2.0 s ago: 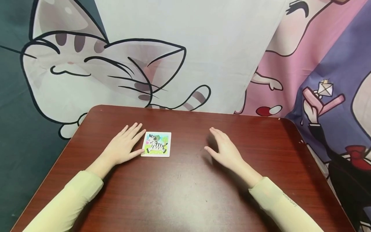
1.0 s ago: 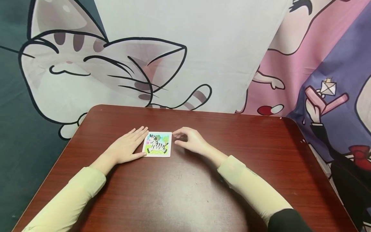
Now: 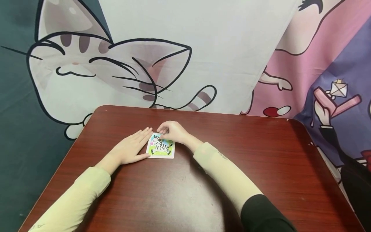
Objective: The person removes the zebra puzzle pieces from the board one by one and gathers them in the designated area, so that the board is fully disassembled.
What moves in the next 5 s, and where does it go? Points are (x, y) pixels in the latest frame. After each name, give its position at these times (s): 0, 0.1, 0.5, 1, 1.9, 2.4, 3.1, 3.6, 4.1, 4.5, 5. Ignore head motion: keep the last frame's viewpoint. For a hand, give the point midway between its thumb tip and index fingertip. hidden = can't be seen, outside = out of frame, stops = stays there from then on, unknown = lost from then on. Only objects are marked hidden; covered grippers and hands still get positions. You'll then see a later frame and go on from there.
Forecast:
blue corner puzzle piece with zebra ear: (156, 137) (156, 137) (156, 137) (156, 137) (155, 136) (162, 127) (184, 131) (188, 133) (188, 134) (188, 134) hidden
right hand: (158, 135) (157, 135) (155, 137) (155, 137) (154, 133) (162, 126) (185, 129) (189, 131) (189, 132) (186, 131) (171, 132)

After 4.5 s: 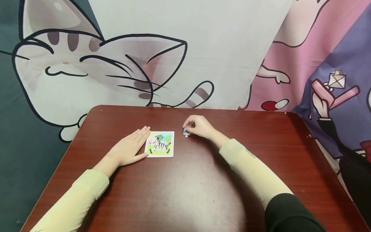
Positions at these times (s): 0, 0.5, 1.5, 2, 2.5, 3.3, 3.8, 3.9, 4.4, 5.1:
right hand: (184, 128) (169, 131) (157, 136) stops

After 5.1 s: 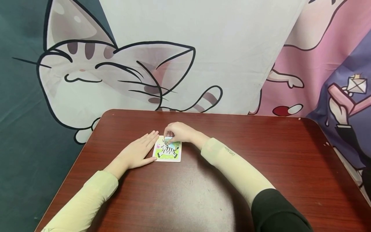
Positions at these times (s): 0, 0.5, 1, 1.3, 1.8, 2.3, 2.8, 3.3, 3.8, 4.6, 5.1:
teal edge puzzle piece with zebra mane: (168, 140) (168, 140) (168, 139) (168, 140) (168, 139) (169, 140) (169, 142) (172, 142) (171, 142) (192, 137) (203, 138)
right hand: (166, 141) (166, 141) (166, 141) (167, 140) (167, 140) (168, 139) (167, 139) (172, 138) (172, 139) (192, 135) (203, 135)

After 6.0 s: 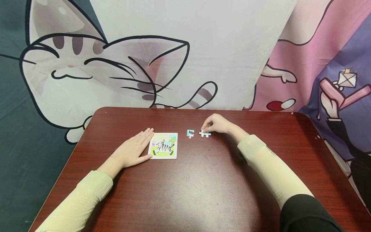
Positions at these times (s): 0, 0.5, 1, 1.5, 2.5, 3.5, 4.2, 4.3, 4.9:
blue and green corner puzzle piece: (173, 139) (173, 139) (173, 139) (173, 139) (173, 138) (173, 139) (181, 134) (185, 133) (205, 129)
right hand: (203, 132) (203, 132) (199, 128) (184, 130) (172, 140) (171, 137) (182, 132) (185, 131) (206, 127)

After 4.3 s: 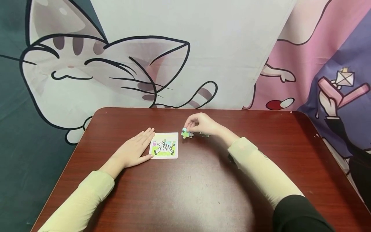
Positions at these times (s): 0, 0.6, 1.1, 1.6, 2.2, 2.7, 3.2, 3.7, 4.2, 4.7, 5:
blue and green corner puzzle piece: (185, 133) (206, 129) (219, 130) (223, 132) stops
right hand: (186, 131) (206, 127) (219, 128) (223, 130) (223, 131) (223, 129) (212, 128) (196, 132) (183, 137) (173, 141) (169, 142)

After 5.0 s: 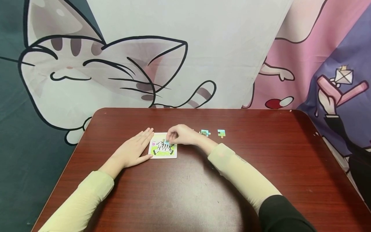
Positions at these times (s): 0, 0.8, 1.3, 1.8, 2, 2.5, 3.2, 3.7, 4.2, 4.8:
right hand: (168, 142) (158, 144) (155, 143) (154, 145) (154, 145) (154, 145) (155, 144) (154, 145) (154, 144) (154, 141)

